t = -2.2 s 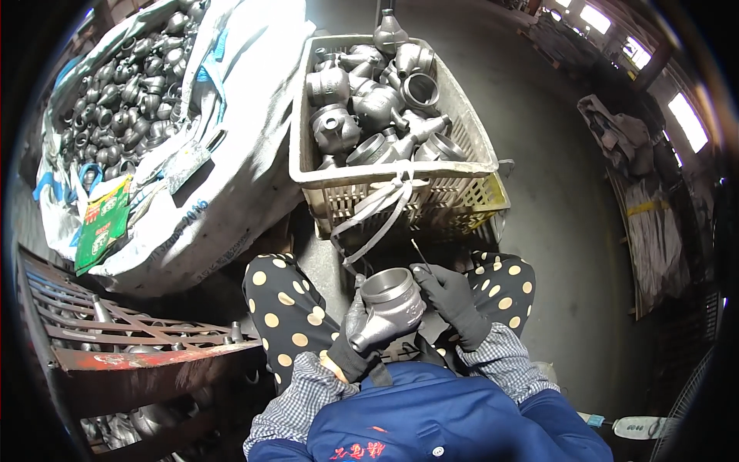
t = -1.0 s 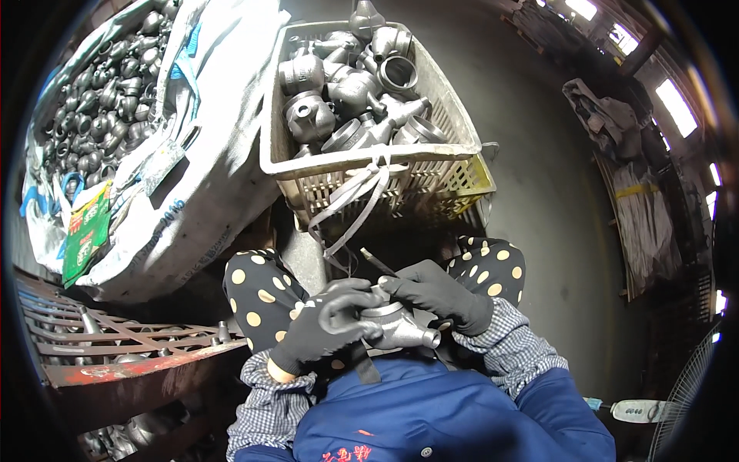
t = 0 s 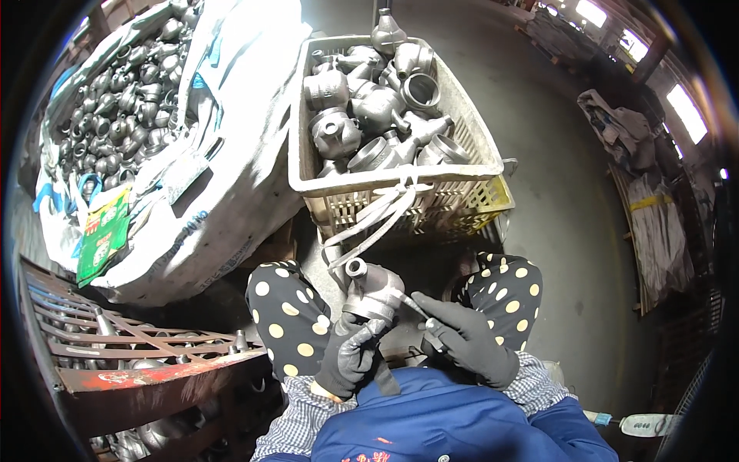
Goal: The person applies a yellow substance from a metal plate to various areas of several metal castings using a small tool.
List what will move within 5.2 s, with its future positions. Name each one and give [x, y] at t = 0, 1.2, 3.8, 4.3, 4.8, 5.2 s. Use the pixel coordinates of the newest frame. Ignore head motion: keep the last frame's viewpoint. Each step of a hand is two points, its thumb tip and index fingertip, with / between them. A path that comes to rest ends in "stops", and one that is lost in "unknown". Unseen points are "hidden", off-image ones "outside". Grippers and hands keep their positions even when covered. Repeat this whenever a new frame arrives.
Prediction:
silver metal casting: [373, 292] [364, 294] [388, 314] [410, 319] [418, 315] [416, 302]
small thin metal tool: [415, 306] [395, 314] [426, 272] [432, 252] [471, 254] [471, 258]
left hand: [378, 325]/[379, 297] [373, 326]/[372, 309] [374, 323]/[378, 311] [404, 337]/[391, 301] [377, 319]/[379, 306] [368, 312]/[382, 305]
right hand: [432, 324]/[420, 294] [425, 334]/[406, 310] [420, 309]/[418, 270] [424, 282]/[420, 269] [451, 274]/[443, 273] [455, 277]/[446, 275]

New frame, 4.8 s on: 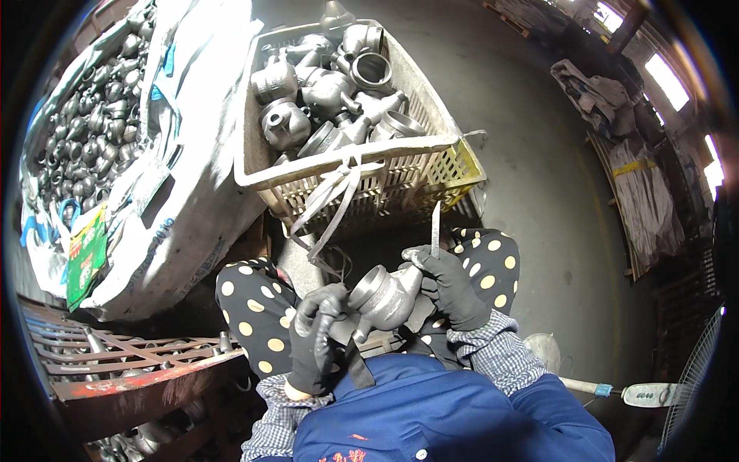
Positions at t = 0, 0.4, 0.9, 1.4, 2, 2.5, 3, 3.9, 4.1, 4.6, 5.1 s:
silver metal casting: [385, 299] [383, 286] [380, 290] [372, 292] [370, 298] [362, 302] [343, 300] hidden hidden hidden hidden
silver metal casting: [361, 40] [361, 40] [361, 40] [361, 40] [361, 40] [361, 40] [361, 40] [361, 40] [361, 40] [371, 39] [339, 37]
small thin metal tool: [435, 231] [438, 235] [430, 238] [424, 242] [419, 251] [418, 261] [416, 265] [365, 276] [377, 273] [373, 273] [370, 273]
left hand: [338, 308]/[343, 294] [332, 301]/[348, 292] [335, 299]/[345, 290] [329, 294]/[341, 290] [317, 293]/[335, 296] [318, 300]/[337, 298] [317, 307]/[326, 295] [81, 325]/[69, 315] [235, 125]/[229, 102] [384, 40]/[345, 19] [311, 36]/[318, 27]
right hand: [416, 253]/[408, 253] [423, 256]/[413, 255] [419, 255]/[410, 265] [419, 266]/[404, 263] [412, 266]/[405, 282] [402, 284]/[397, 268] [398, 292]/[390, 280] [369, 300]/[355, 298] [378, 292]/[366, 292] [371, 285]/[363, 290] [370, 284]/[358, 286]

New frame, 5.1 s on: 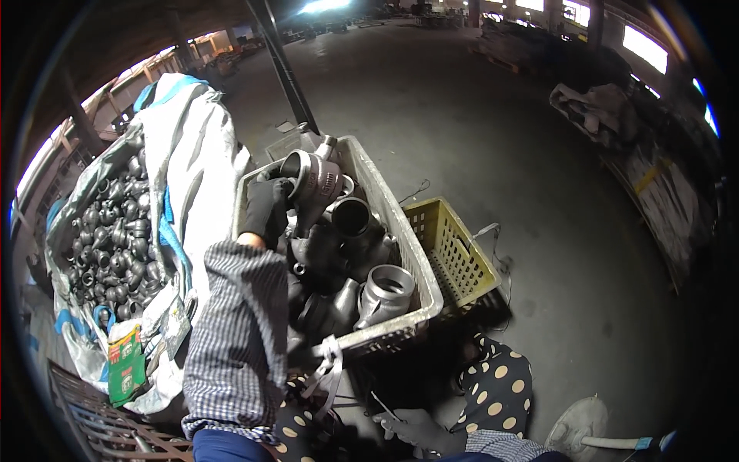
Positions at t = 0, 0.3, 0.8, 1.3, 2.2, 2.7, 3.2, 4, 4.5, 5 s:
silver metal casting: [314, 181] [248, 340] [353, 435] [370, 414] [380, 419] [388, 419] [390, 419] [365, 435] stops
small thin metal tool: [385, 407] [406, 389] [403, 427] [424, 408] [430, 398] [435, 390] [423, 390] [377, 444] [383, 445] [391, 441]
left hand: [286, 185]/[292, 170] [266, 351]/[267, 321] [365, 456]/[361, 440] [337, 426]/[343, 414] [345, 425]/[353, 418] [359, 437]/[355, 425] [389, 452]/[365, 407] [383, 454]/[334, 417] [388, 455]/[333, 419] [388, 453]/[331, 422]
right hand: [383, 419]/[375, 417] [399, 405]/[394, 403] [389, 448]/[383, 432] [401, 435]/[403, 414] [420, 420]/[410, 409] [428, 406]/[412, 404] [422, 401]/[418, 413] [414, 459]/[389, 445] [417, 460]/[395, 443] [411, 449]/[402, 435]

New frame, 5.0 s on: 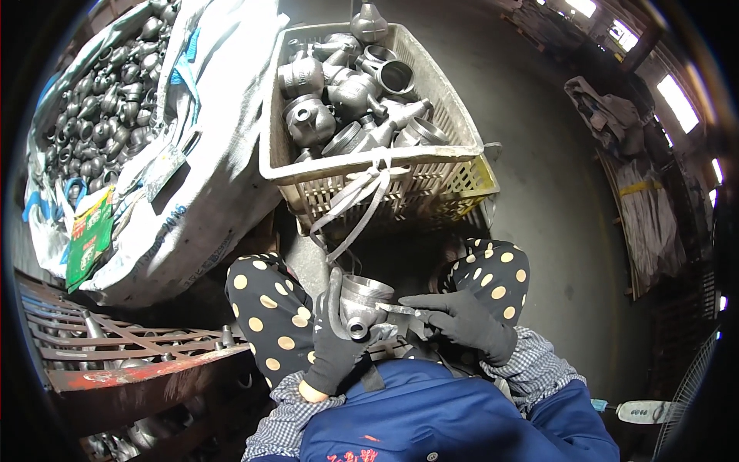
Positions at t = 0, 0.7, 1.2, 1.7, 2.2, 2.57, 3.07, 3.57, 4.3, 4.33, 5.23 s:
small thin metal tool: [397, 308] [384, 301] [384, 305] [399, 310] [389, 303] [390, 305] [380, 306] [394, 309] [389, 305] stops
right hand: [421, 318]/[408, 303] [419, 327]/[403, 301] [422, 329]/[402, 304] [422, 316]/[407, 300] [422, 324]/[405, 303] [421, 326]/[406, 302] [413, 335]/[398, 305] [415, 317]/[403, 310] [424, 326]/[406, 303] stops

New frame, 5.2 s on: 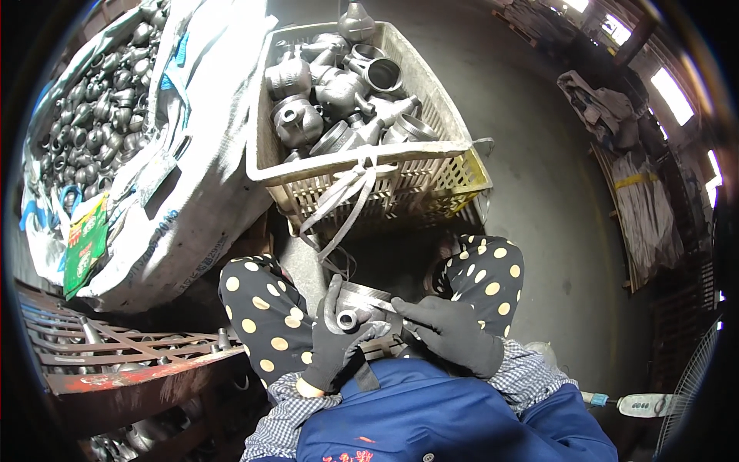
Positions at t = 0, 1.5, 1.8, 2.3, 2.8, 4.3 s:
silver metal casting: [363, 310] [371, 310] [368, 310] [371, 310] [369, 309] [399, 308]
small thin metal tool: [380, 304] [404, 292] [384, 291] [392, 279] [431, 284] [466, 262]
left hand: [376, 325]/[336, 279] [395, 337]/[351, 277] [389, 329]/[345, 275] [398, 334]/[342, 276] [380, 325]/[346, 279] [376, 306]/[379, 286]
right hand: [415, 327]/[397, 303] [392, 314]/[382, 290] [382, 311]/[379, 290] [379, 311]/[374, 287] [404, 310]/[392, 283] [431, 314]/[425, 298]

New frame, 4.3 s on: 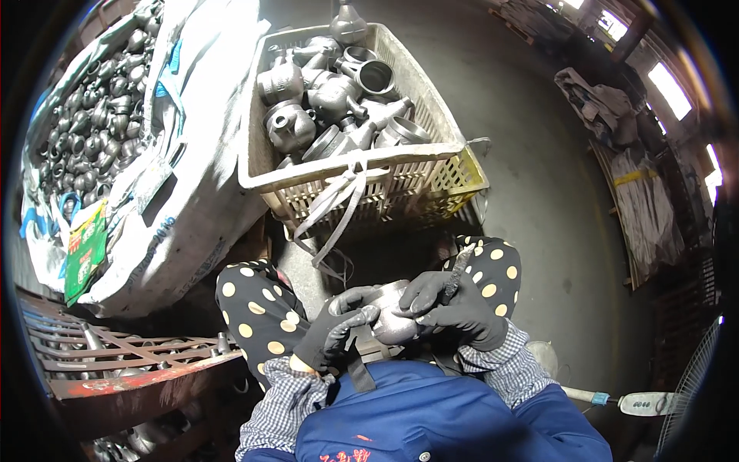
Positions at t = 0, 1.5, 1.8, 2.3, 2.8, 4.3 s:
silver metal casting: [393, 312] [397, 289] [389, 284] [379, 295] [372, 302] hidden
small thin metal tool: [460, 266] [469, 245] [452, 248] [427, 257] [421, 264] [370, 289]
left hand: [370, 309]/[373, 289] [351, 298]/[361, 290] [343, 295]/[355, 289] [336, 294]/[348, 300] [317, 287]/[338, 283] [117, 284]/[122, 261]
right hand: [425, 318]/[418, 302] [439, 272]/[436, 259] [427, 264]/[420, 256] [414, 275]/[406, 272] [412, 277]/[402, 295] [382, 316]/[369, 300]

